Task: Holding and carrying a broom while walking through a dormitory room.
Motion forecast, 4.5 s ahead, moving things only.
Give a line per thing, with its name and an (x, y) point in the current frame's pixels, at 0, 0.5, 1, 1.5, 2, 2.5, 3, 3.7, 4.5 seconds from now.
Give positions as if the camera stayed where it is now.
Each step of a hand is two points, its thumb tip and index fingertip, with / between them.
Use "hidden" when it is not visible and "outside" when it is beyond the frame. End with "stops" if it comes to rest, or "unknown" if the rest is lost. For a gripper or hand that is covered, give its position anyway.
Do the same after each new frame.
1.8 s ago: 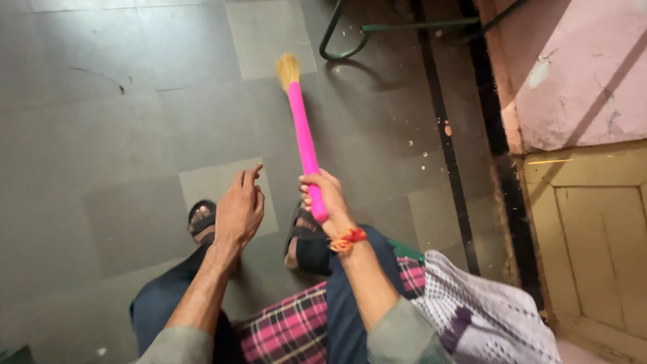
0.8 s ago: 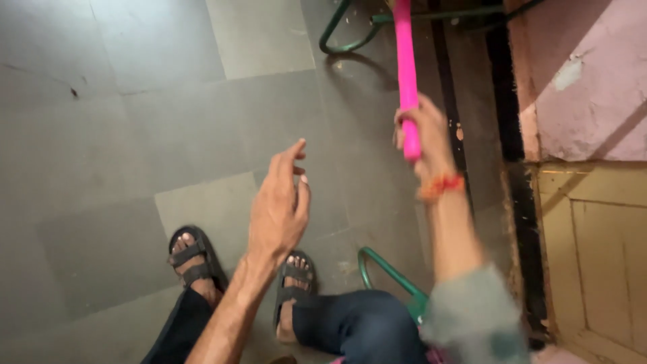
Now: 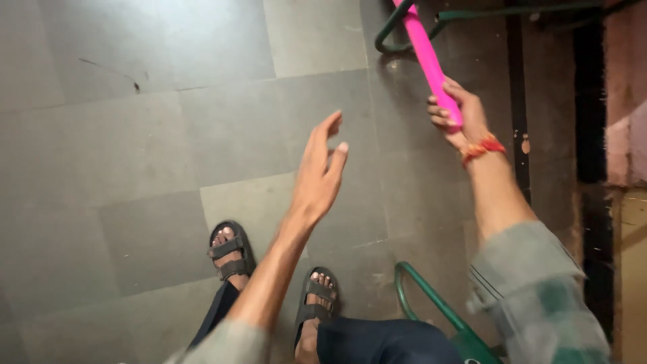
pink-handled grass broom: (416, 34) (481, 18) (461, 13) (493, 102) (473, 89) (472, 38) (457, 108) (310, 142) (280, 151)
left hand: (341, 147)/(334, 113) (354, 108)/(353, 69) (346, 121)/(346, 86) (340, 140)/(342, 107) (337, 145)/(341, 113) (335, 160)/(340, 128) (321, 177)/(330, 149) (281, 193)/(277, 171) (285, 218)/(289, 212)
right hand: (446, 87)/(437, 71) (478, 23)/(477, 26) (490, 43)/(478, 31) (454, 182)/(477, 163) (451, 143)/(471, 122) (467, 96)/(486, 68) (493, 204)/(500, 167) (323, 204)/(331, 173) (281, 219)/(280, 220)

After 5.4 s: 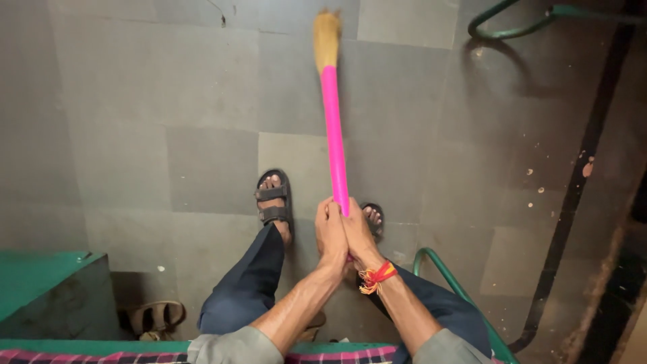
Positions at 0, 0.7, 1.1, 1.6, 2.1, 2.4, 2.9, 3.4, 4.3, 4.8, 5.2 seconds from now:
pink-handled grass broom: (334, 127) (341, 120) (297, 123) (350, 99) (294, 98) (337, 83) (311, 101) (376, 90) (399, 107) (348, 86) (396, 111)
left hand: (333, 203)/(337, 198) (338, 190)/(342, 184) (319, 188)/(322, 180) (336, 164)/(343, 153) (317, 164)/(312, 156) (328, 161)/(331, 146) (320, 174)/(318, 159) (341, 163)/(348, 147) (352, 158)/(363, 153) (329, 155)/(333, 142) (351, 158)/(361, 152)
right hand: (333, 207)/(334, 206) (338, 193)/(335, 191) (323, 189)/(321, 186) (338, 164)/(343, 151) (314, 169)/(317, 141) (328, 163)/(341, 137) (317, 174)/(325, 147) (340, 163)/(359, 142) (356, 157)/(373, 144) (334, 150)/(337, 133) (356, 158)/(366, 146)

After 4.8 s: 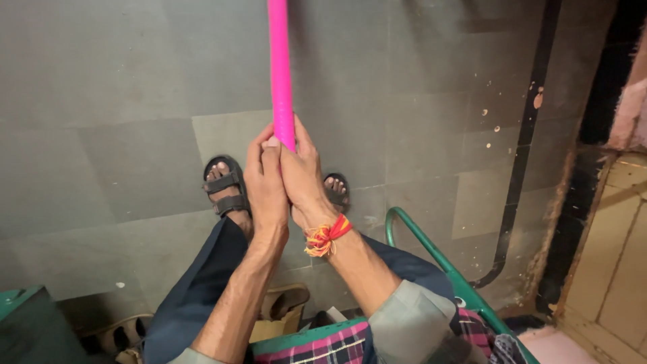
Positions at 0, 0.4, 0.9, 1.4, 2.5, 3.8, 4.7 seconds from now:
pink-handled grass broom: (280, 56) (343, 80) (355, 84) (274, 60) (243, 78) (228, 60) (247, 8)
left hand: (271, 144)/(275, 126) (297, 145)/(309, 133) (308, 152)/(313, 131) (272, 145)/(271, 131) (263, 158)/(255, 142) (201, 201)/(208, 189) (199, 152)/(213, 143)
right hand: (276, 137)/(278, 114) (304, 143)/(315, 126) (320, 129)/(325, 123) (276, 142)/(279, 117) (254, 162)/(263, 129) (256, 167)/(266, 143) (281, 140)/(295, 106)

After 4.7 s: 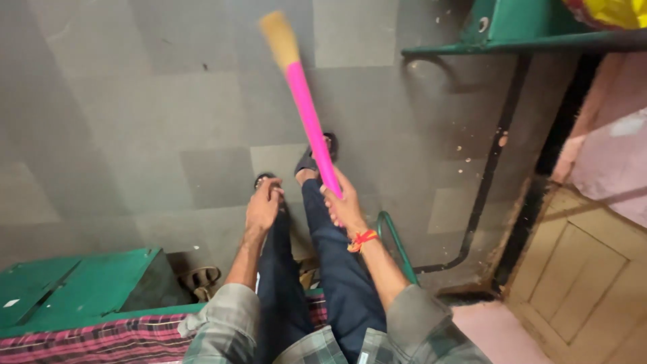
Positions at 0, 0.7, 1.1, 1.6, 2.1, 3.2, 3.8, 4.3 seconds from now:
pink-handled grass broom: (307, 111) (305, 108) (319, 75) (262, 82) (301, 79) (295, 65) (333, 41) (378, 37)
left hand: (273, 189)/(279, 182) (280, 170)/(284, 161) (270, 173)/(276, 163) (258, 170)/(264, 161) (261, 155)/(268, 147) (268, 106)/(269, 97) (268, 100)/(269, 88) (286, 88)/(289, 80)
right hand: (323, 188)/(331, 165) (317, 173)/(323, 152) (318, 142)/(327, 120) (291, 164)/(295, 139) (306, 147)/(317, 124) (310, 148)/(318, 129) (327, 116)/(340, 96) (351, 114)/(365, 100)

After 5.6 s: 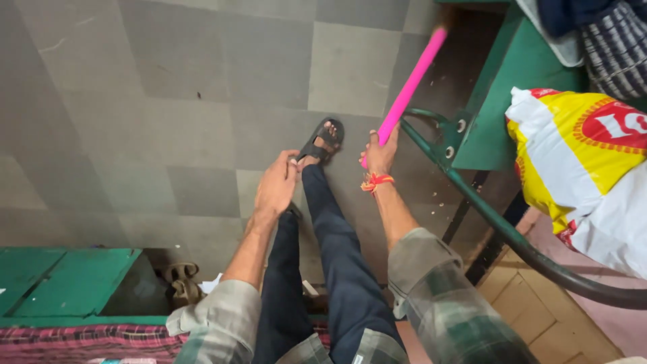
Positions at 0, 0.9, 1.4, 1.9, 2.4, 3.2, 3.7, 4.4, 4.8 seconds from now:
pink-handled grass broom: (412, 83) (345, 90) (264, 116) (286, 145) (276, 159) (265, 176) (275, 153) (300, 118) (258, 133)
left hand: (292, 161)/(295, 153) (269, 167)/(274, 160) (258, 179)/(263, 171) (256, 210)/(263, 204) (225, 243)/(232, 237) (229, 257)/(236, 250) (243, 217)/(244, 204) (257, 145)/(258, 134) (239, 160)/(240, 149)
right hand: (372, 133)/(398, 122) (341, 179)/(356, 153) (290, 202)/(296, 174) (294, 219)/(305, 199) (284, 237)/(293, 219) (272, 255)/(282, 236) (286, 222)/(295, 196) (304, 198)/(314, 172) (276, 218)/(283, 191)

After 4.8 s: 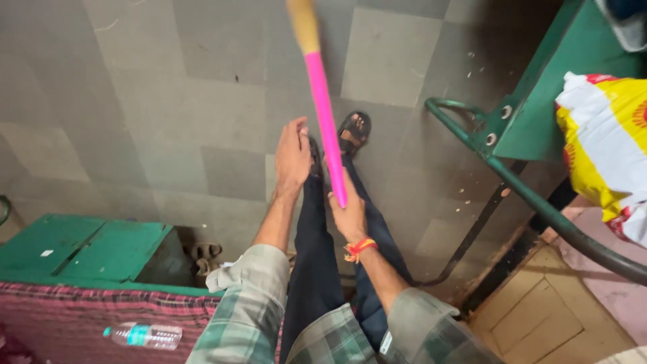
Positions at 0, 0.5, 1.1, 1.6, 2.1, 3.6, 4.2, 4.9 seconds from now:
pink-handled grass broom: (323, 105) (322, 99) (465, 85) (447, 53) (405, 59) (354, 87) (483, 92) (397, 98)
left hand: (302, 130)/(303, 120) (320, 136)/(321, 128) (325, 107)/(328, 99) (315, 114)/(316, 99) (315, 119)/(316, 106) (312, 114)/(310, 104) (323, 126)/(323, 120) (330, 119)/(331, 110)
right hand: (330, 193)/(342, 164) (332, 181)/(341, 153) (424, 118)/(437, 111) (420, 145)/(440, 117) (373, 157)/(394, 134) (348, 180)/(362, 154) (441, 126)/(457, 117) (379, 191)/(397, 167)

